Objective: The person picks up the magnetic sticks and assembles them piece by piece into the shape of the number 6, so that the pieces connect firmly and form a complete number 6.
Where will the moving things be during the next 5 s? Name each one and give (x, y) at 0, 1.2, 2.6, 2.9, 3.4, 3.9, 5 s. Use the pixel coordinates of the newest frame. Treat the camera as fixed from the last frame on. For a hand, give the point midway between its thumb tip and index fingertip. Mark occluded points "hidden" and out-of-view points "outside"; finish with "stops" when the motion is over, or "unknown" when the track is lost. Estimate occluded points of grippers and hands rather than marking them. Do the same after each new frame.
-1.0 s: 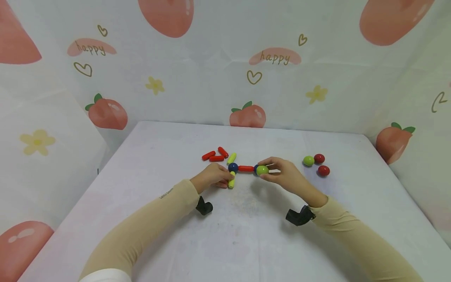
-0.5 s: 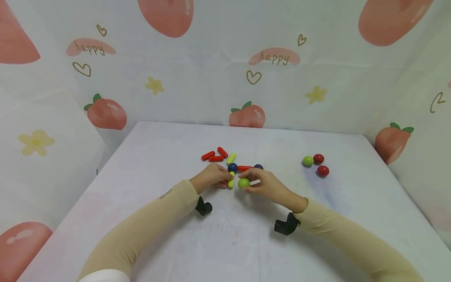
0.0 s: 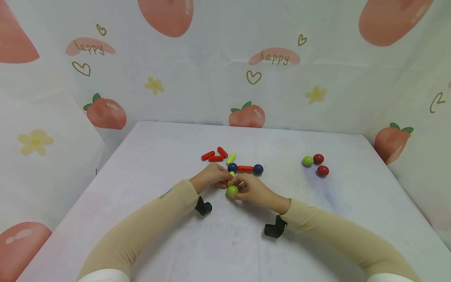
red magnetic stick: (208, 155) (208, 155) (208, 155) (208, 155) (208, 155) (208, 155) (217, 169)
left hand: (230, 178) (230, 177) (220, 163) (204, 143) (206, 152) (207, 155) (215, 165)

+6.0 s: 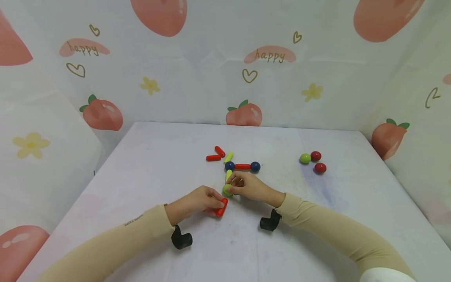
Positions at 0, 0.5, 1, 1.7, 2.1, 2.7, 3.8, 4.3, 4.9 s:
right hand: (225, 189) (225, 188) (225, 189) (225, 188) (234, 178) (283, 146) (315, 162) (316, 167) (311, 160)

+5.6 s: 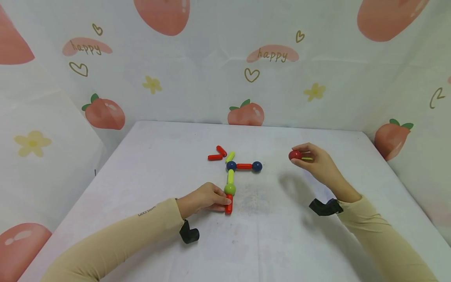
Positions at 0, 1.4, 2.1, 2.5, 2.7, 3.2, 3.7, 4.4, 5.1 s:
red ball: (295, 157) (241, 203) (231, 219) (229, 220) stops
right hand: (292, 156) (236, 206) (229, 221) (226, 221) (226, 222) (225, 221) (225, 221) (234, 189) (230, 144)

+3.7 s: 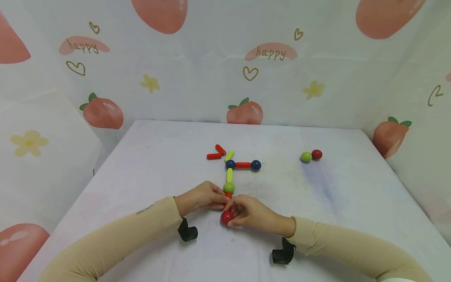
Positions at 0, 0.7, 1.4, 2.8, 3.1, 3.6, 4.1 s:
right hand: (224, 220) (233, 188) (229, 142) (227, 156) (228, 157) (234, 151) (236, 155)

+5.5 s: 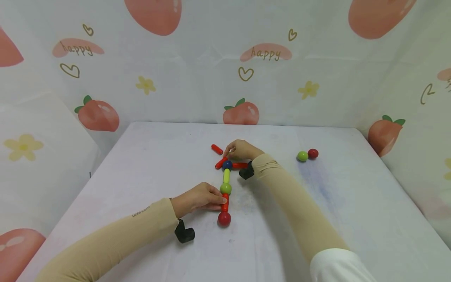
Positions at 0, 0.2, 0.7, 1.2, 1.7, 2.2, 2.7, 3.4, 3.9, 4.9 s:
yellow-green magnetic stick: (230, 152) (230, 149) (231, 143) (237, 170) (242, 186) stops
right hand: (224, 157) (225, 153) (225, 145) (231, 172) (235, 189) (231, 190) (231, 190) (229, 159) (216, 153) (214, 167)

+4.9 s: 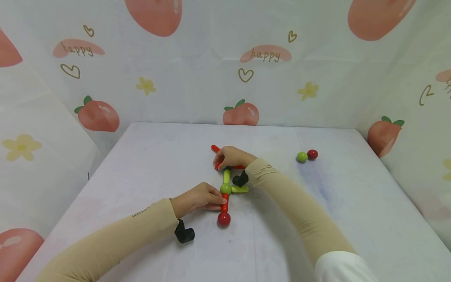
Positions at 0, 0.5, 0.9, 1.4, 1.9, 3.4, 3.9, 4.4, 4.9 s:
red magnetic stick: (220, 164) (217, 161) (220, 149) (228, 149) (235, 169) (238, 220) stops
right hand: (214, 168) (212, 164) (214, 152) (223, 151) (231, 171) (231, 223) (231, 222) (231, 223) (240, 202)

